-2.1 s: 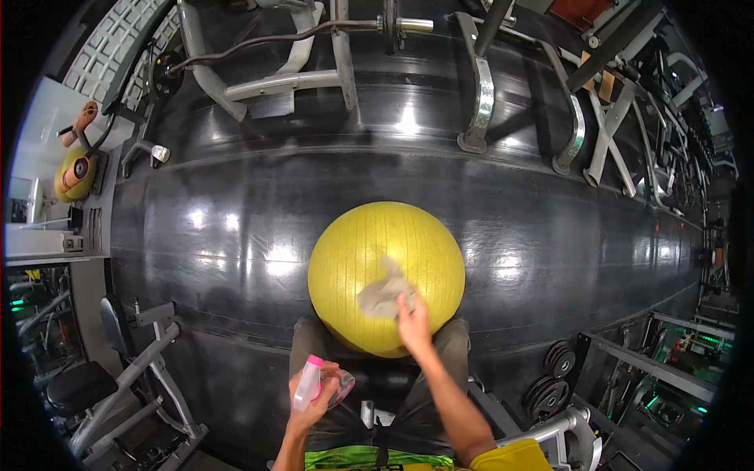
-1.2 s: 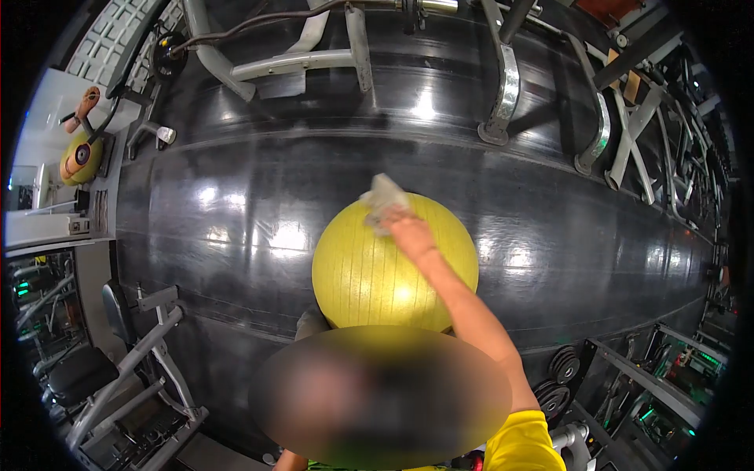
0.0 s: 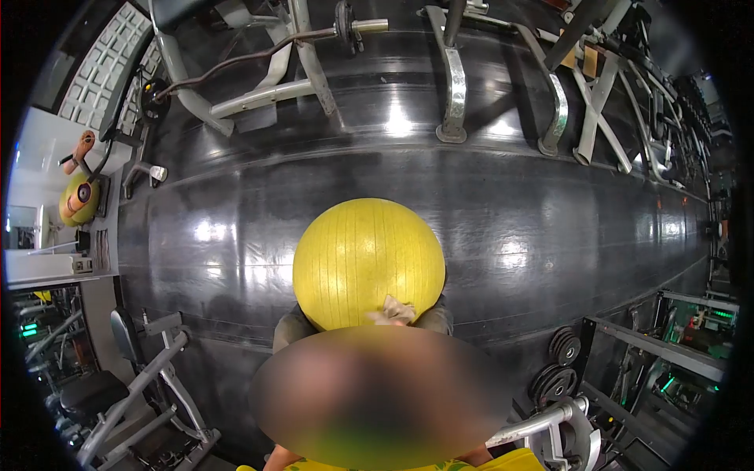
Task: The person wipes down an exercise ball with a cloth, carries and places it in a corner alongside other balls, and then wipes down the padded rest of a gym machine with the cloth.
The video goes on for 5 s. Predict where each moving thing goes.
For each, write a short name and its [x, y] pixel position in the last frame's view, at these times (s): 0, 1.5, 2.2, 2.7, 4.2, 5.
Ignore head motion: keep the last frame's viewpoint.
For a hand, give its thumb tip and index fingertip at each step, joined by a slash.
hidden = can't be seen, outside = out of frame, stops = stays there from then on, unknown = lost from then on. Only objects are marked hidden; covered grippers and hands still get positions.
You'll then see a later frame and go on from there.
yellow exercise ball: [369, 270] [369, 270] [369, 270] [369, 270] [369, 270] [359, 235]
beige cleaning cloth: [395, 312] [326, 252] [344, 274] [370, 243] [424, 267] [446, 216]
clear spray bottle with pink nozzle: hidden [301, 371] [299, 373] [290, 370] [284, 301] [272, 254]
left hand: [345, 362]/[343, 350] [318, 372]/[314, 361] [311, 375]/[308, 357] [304, 373]/[302, 358] [296, 304]/[295, 293] [287, 241]/[281, 239]
right hand: [390, 333]/[392, 323] [326, 281]/[313, 271] [357, 266]/[372, 235] [382, 246]/[380, 231] [438, 270]/[438, 262] [447, 224]/[452, 224]

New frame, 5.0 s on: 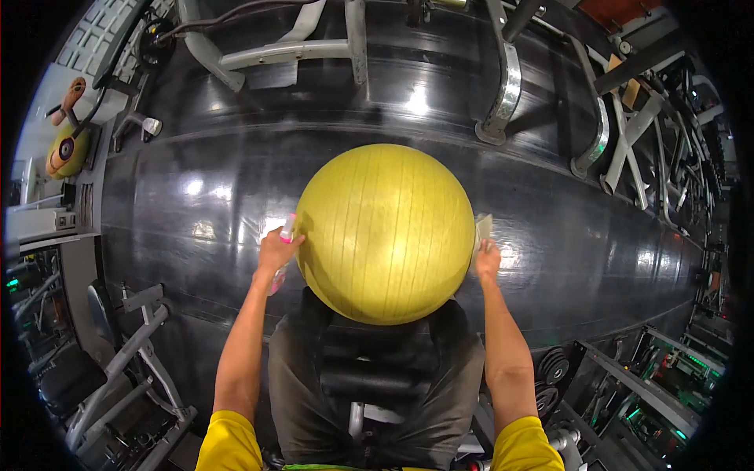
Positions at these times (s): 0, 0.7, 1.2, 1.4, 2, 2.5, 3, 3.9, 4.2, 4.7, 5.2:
yellow exercise ball: [384, 234] [386, 244] [389, 287] stops
beige cleaning cloth: [483, 230] [484, 257] [483, 296] [484, 282] [466, 292] [461, 333] [475, 309] [404, 334] [406, 235] [346, 326] [394, 219]
clear spray bottle with pink nozzle: [283, 251] [282, 264] [303, 291] [303, 296] [333, 385] [348, 403] [355, 378] [317, 388] [318, 388] [307, 381] [305, 391]
left hand: [303, 237]/[294, 232] [303, 246]/[297, 228] [330, 280]/[319, 270] [329, 285]/[319, 276] [345, 368]/[344, 365] [368, 389]/[364, 389] [374, 368]/[370, 364] [334, 382]/[334, 376] [339, 384]/[337, 379] [325, 376]/[324, 370] [320, 386]/[323, 380]
right hand: [483, 239]/[486, 239] [485, 259]/[480, 256] [476, 299]/[480, 303] [480, 293]/[485, 295] [468, 299]/[477, 289] [471, 340]/[467, 325] [483, 317]/[482, 308] [432, 334]/[418, 322] [418, 253]/[417, 237] [364, 356]/[352, 347] [411, 241]/[410, 235]

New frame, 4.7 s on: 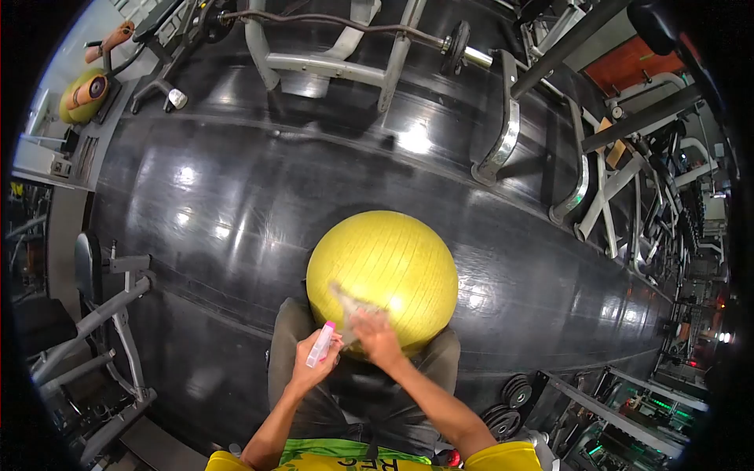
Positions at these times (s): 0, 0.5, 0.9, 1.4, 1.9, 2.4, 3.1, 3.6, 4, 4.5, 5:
beige cleaning cloth: [352, 310] [412, 222] [340, 318] [353, 216] [373, 231] [445, 268] [440, 266] [331, 285] [389, 333] [454, 241] [376, 279]
clear spray bottle with pink nozzle: [322, 347] [322, 353] [312, 352] [313, 349] [328, 350] [339, 358] [328, 369] [306, 355] [315, 363] [326, 364] [324, 366]
left hand: [339, 344]/[339, 338] [338, 349]/[342, 343] [328, 349]/[332, 339] [328, 346]/[331, 333] [342, 349]/[346, 336] [352, 354]/[353, 339] [339, 363]/[340, 348] [318, 346]/[316, 333] [326, 357]/[326, 342] [339, 358]/[340, 349] [337, 359]/[339, 352]
right hand: [364, 339]/[355, 329] [424, 241]/[422, 237] [343, 343]/[338, 333] [349, 243]/[344, 235] [386, 241]/[377, 232] [444, 292]/[447, 281] [445, 277]/[445, 270] [334, 304]/[327, 296] [412, 341]/[397, 339] [445, 253]/[445, 251] [400, 294]/[386, 289]

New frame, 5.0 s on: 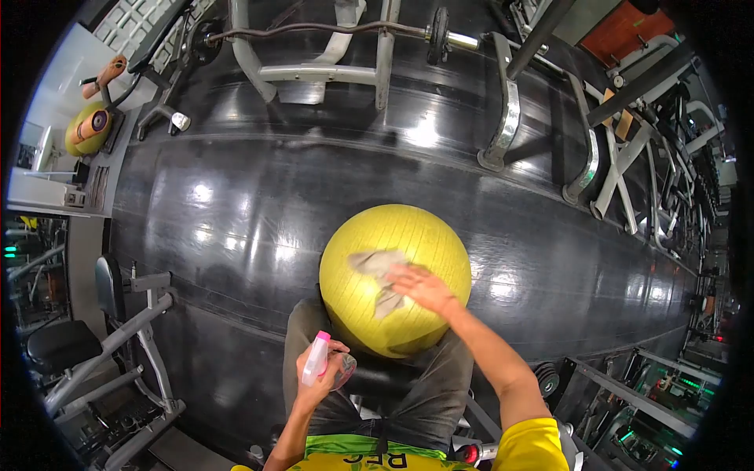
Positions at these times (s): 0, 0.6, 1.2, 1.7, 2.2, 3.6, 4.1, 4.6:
beige cleaning cloth: [382, 276] [389, 281] [406, 252] [414, 238] [340, 269] [444, 275] [397, 283] [423, 289]
clear spray bottle with pink nozzle: [326, 363] [333, 362] [334, 359] [330, 357] [329, 359] [335, 384] [323, 380] [330, 381]
left hand: [339, 356]/[340, 349] [347, 357]/[349, 349] [348, 354]/[349, 346] [343, 352]/[344, 344] [342, 354]/[343, 346] [348, 379]/[352, 372] [340, 377]/[342, 367] [345, 377]/[346, 366]
right hand: [407, 288]/[393, 285] [401, 302]/[393, 294] [392, 283]/[406, 253] [418, 253]/[417, 238] [366, 278]/[356, 273] [421, 294]/[429, 278] [430, 305]/[419, 298] [403, 324]/[402, 307]

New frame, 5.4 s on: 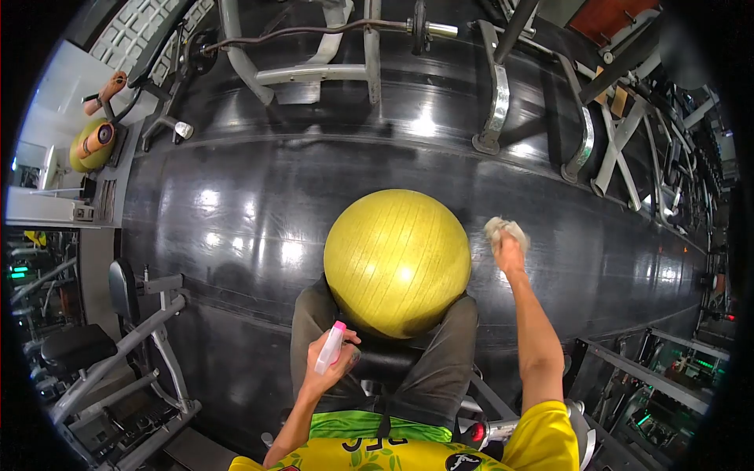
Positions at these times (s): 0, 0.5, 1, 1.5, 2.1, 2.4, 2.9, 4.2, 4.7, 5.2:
beige cleaning cloth: [505, 233] [375, 257] [435, 213] [347, 246] [421, 209] [337, 258] [424, 210] [428, 216] [395, 284] [435, 204]
clear spray bottle with pink nozzle: [335, 351] [344, 340] [328, 334] [324, 330] [325, 335] [324, 334] [324, 335] [341, 334] [347, 334] [349, 333]
left hand: [350, 346]/[353, 336] [358, 336]/[362, 327] [343, 333]/[344, 318] [337, 334]/[337, 314] [338, 341]/[337, 325] [340, 340]/[335, 323] [339, 338]/[338, 324] [359, 336]/[358, 322] [368, 336]/[366, 322] [367, 336]/[366, 319]
right hand: [495, 240]/[496, 232] [384, 291]/[375, 284] [424, 224]/[423, 216] [377, 262]/[368, 260] [400, 218]/[404, 206] [349, 272]/[341, 272] [426, 231]/[419, 214] [415, 234]/[417, 220] [388, 309]/[389, 304] [420, 224]/[426, 211]

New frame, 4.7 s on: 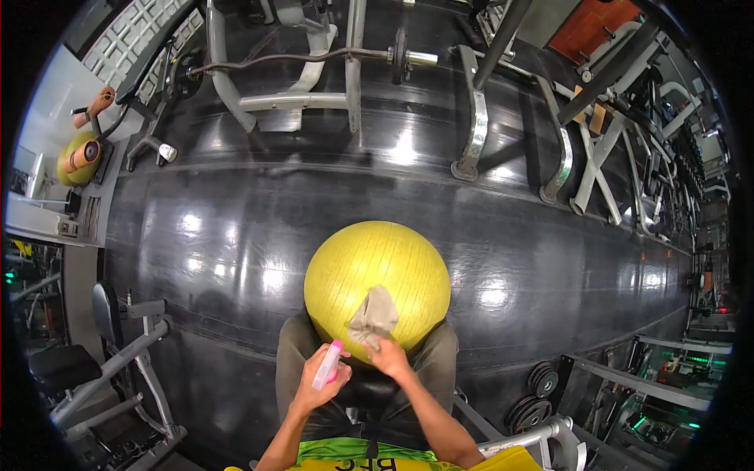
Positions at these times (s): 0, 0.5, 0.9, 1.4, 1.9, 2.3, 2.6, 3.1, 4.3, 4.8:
beige cleaning cloth: [375, 316] [413, 236] [392, 287] [424, 268] [396, 274] [375, 336] [418, 243] [389, 296] [463, 290] hidden
clear spray bottle with pink nozzle: [329, 367] [330, 366] [332, 366] [330, 364] [330, 365] [328, 363] [324, 360] [321, 355] [291, 272] [292, 270]
left hand: [349, 369]/[347, 356] [348, 368]/[346, 352] [351, 367]/[348, 355] [349, 364]/[350, 354] [346, 364]/[349, 355] [343, 361]/[344, 355] [340, 357]/[339, 353] [333, 350]/[333, 338] [302, 261]/[297, 256] [306, 254]/[303, 251]
right hand: [369, 340]/[370, 335] [398, 256]/[404, 243] [383, 328]/[379, 311] [432, 268]/[428, 263] [387, 312]/[384, 297] [388, 339]/[388, 334] [411, 271]/[415, 256] [388, 337]/[389, 321] [461, 290]/[463, 289] [449, 288]/[449, 287]

